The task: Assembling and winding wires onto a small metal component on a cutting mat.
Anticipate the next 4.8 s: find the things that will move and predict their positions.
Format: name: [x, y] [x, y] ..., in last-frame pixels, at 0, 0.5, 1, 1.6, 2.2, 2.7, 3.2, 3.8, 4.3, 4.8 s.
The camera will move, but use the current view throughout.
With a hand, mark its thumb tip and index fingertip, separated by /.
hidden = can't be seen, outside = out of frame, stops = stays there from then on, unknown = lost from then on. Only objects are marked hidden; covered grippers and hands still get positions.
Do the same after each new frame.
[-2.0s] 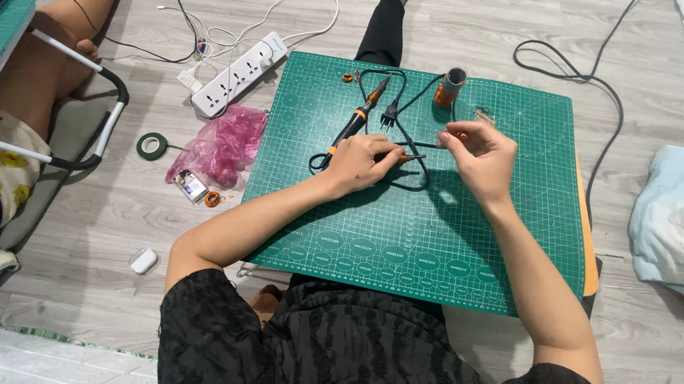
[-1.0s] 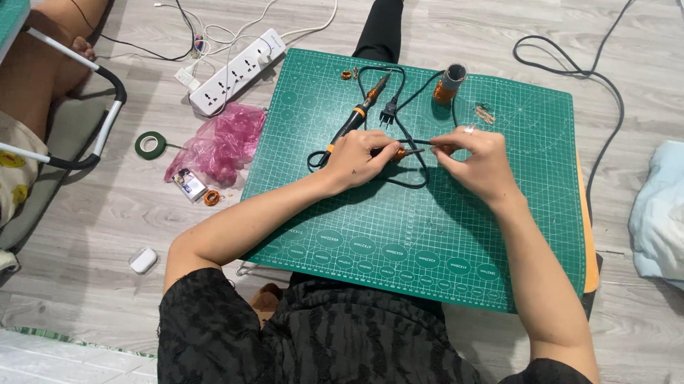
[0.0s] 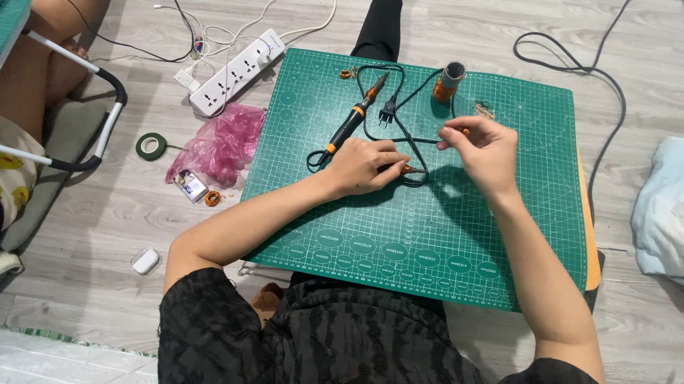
small screwdriver with dark and orange handle: [403, 169] [400, 159] [399, 155] [395, 151] [402, 164] [403, 166] [394, 145] [389, 133] [398, 155] [393, 144]
copper wire ring coil: [465, 132] [467, 131] [453, 151] [437, 175] hidden hidden hidden [468, 153] [468, 160] [467, 168]
left hand: [402, 162]/[404, 160] [399, 150]/[401, 155] [399, 145]/[400, 151] [394, 139]/[398, 149] [402, 156]/[403, 157] [403, 158]/[402, 161] [390, 133]/[393, 150] [381, 124]/[393, 129] [394, 145]/[401, 148] [390, 133]/[397, 142]
right hand: [446, 132]/[445, 122] [453, 128]/[450, 124] [445, 141]/[441, 137] [425, 190]/[415, 169] [484, 113]/[480, 104] [480, 123]/[477, 116] [447, 174]/[445, 178] [463, 159]/[449, 143] [500, 108]/[499, 100] [476, 167]/[476, 168]

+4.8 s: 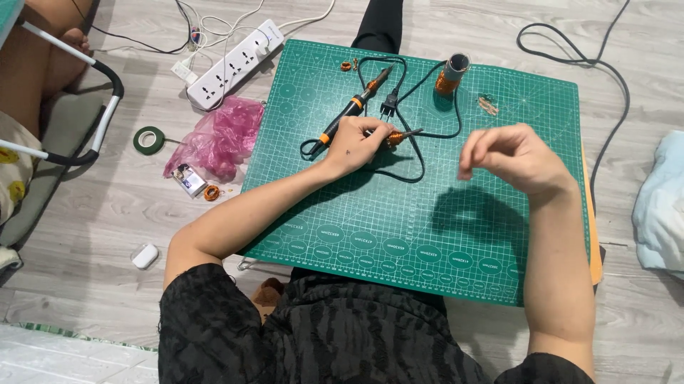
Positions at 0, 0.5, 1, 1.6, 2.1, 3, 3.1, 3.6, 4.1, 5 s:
small screwdriver with dark and orange handle: [393, 138] [390, 131] [401, 157] [391, 133] [386, 126] [390, 135] [393, 140] [395, 150] [401, 170] [403, 179]
copper wire ring coil: [469, 162] [468, 169] hidden hidden hidden hidden hidden [495, 123] hidden hidden
left hand: [390, 127]/[398, 136] [382, 119]/[392, 133] [399, 144]/[402, 154] [382, 120]/[393, 133] [378, 116]/[388, 122] [385, 125]/[393, 130] [388, 131]/[396, 135] [393, 136]/[397, 147] [401, 158]/[403, 166] [403, 169]/[405, 174]
right hand: [479, 161]/[479, 162] [461, 180]/[443, 165] [520, 96]/[514, 85] [482, 146]/[482, 147] [492, 177]/[465, 162] [515, 114]/[517, 103] [503, 124]/[503, 109] [435, 150]/[426, 143] [447, 141]/[440, 141] [437, 132]/[435, 128]

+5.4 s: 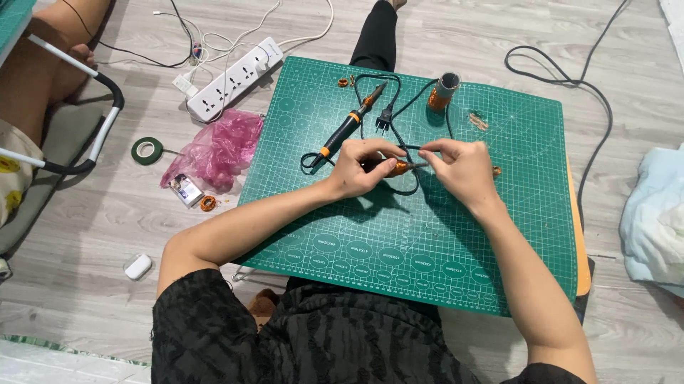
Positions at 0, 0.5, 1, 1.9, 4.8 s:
small screwdriver with dark and orange handle: [397, 167] [391, 142] [400, 165] [393, 149] [406, 173]
left hand: [393, 156]/[403, 153] [391, 147]/[396, 133] [402, 173]/[407, 157] [400, 154]/[399, 139] [411, 180]/[409, 168]
right hand: [426, 154]/[422, 150] [415, 174]/[411, 172] [415, 165]/[410, 166] [411, 167]/[407, 172] [494, 349]/[499, 360]

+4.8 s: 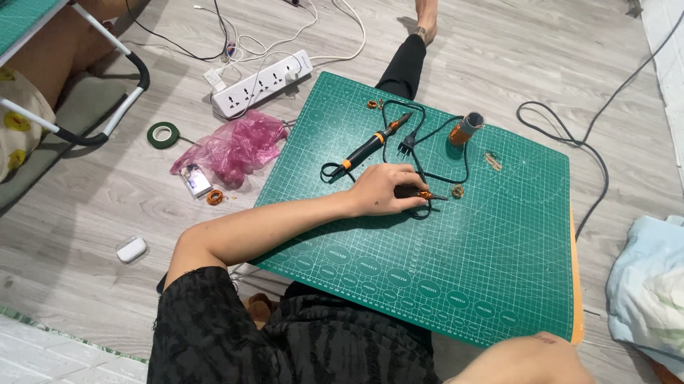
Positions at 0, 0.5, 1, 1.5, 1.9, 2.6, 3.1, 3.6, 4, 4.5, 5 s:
small screwdriver with dark and orange handle: [420, 194] [420, 193] [419, 192] [418, 191] [417, 189] [419, 181] [416, 185] [417, 196] [415, 198] [425, 203] [424, 176]
copper wire ring coil: [457, 192] [457, 192] [457, 192] [457, 192] [457, 192] [457, 192] [446, 196] [435, 199] [426, 202] hidden hidden
left hand: [423, 202]/[423, 190] [424, 201]/[423, 190] [423, 201]/[422, 191] [422, 201]/[421, 191] [422, 198]/[421, 188] [424, 188]/[420, 183] [422, 190]/[420, 185] [424, 204]/[423, 193] [423, 208]/[433, 186] [424, 209]/[433, 197] [429, 187]/[430, 168]

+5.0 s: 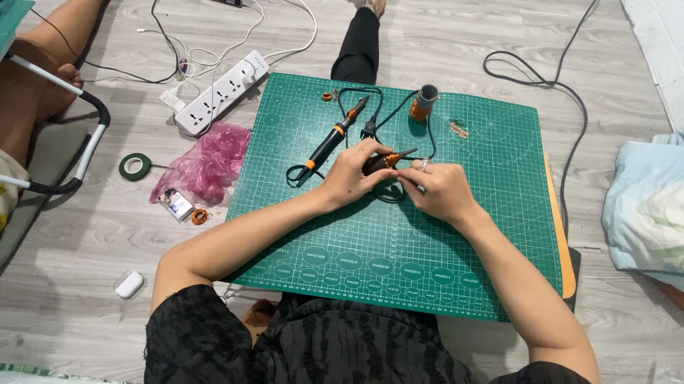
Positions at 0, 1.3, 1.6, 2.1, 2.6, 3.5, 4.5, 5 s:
small screwdriver with dark and orange handle: [388, 160] [387, 169] [384, 168] [395, 168] [394, 171] [392, 192] [381, 156] [383, 157]
copper wire ring coil: hidden hidden hidden [428, 169] [434, 168] [436, 165] [409, 197] [402, 197]
left hand: [395, 170]/[392, 151] [392, 175]/[390, 164] [392, 172]/[390, 163] [394, 167]/[391, 164] [393, 167]/[390, 167] [397, 198]/[403, 181] [389, 159]/[390, 148] [390, 164]/[390, 150]
right hand: [401, 173]/[401, 176] [398, 175]/[398, 176] [399, 172]/[397, 170] [413, 161]/[410, 159] [416, 156]/[416, 157] [420, 159]/[425, 163] [393, 195]/[403, 200] [390, 202]/[390, 201]

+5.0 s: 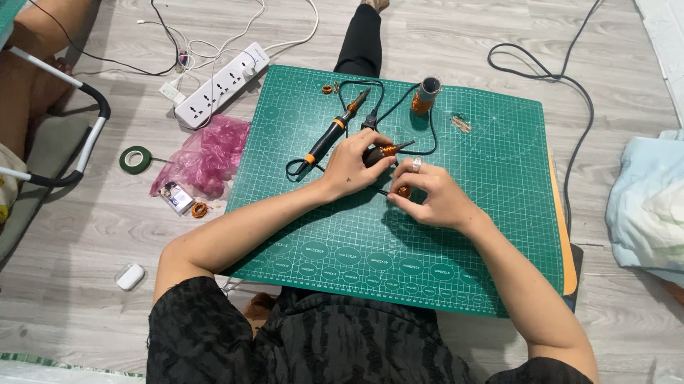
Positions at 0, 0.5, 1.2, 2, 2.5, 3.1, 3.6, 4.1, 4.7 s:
small screwdriver with dark and orange handle: [385, 151] [386, 154] [394, 169] [389, 181] [385, 158] [390, 159] [390, 163] [387, 157] [393, 164]
copper wire ring coil: [403, 192] [405, 189] [423, 162] [419, 160] [417, 165] [406, 181] [413, 171] [406, 179] [408, 178]
left hand: [391, 158]/[391, 144] [393, 160]/[392, 150] [395, 166]/[393, 164] [395, 192]/[400, 174] [393, 166]/[395, 151] [397, 167]/[401, 149] [394, 174]/[404, 155] [395, 167]/[403, 145] [395, 173]/[406, 155]
right hand: [391, 197]/[391, 196] [395, 195]/[394, 192] [410, 163]/[411, 161] [413, 165]/[413, 161] [407, 170]/[410, 164] [396, 182]/[402, 176] [403, 174]/[407, 169] [400, 178]/[400, 173] [403, 180]/[401, 178]

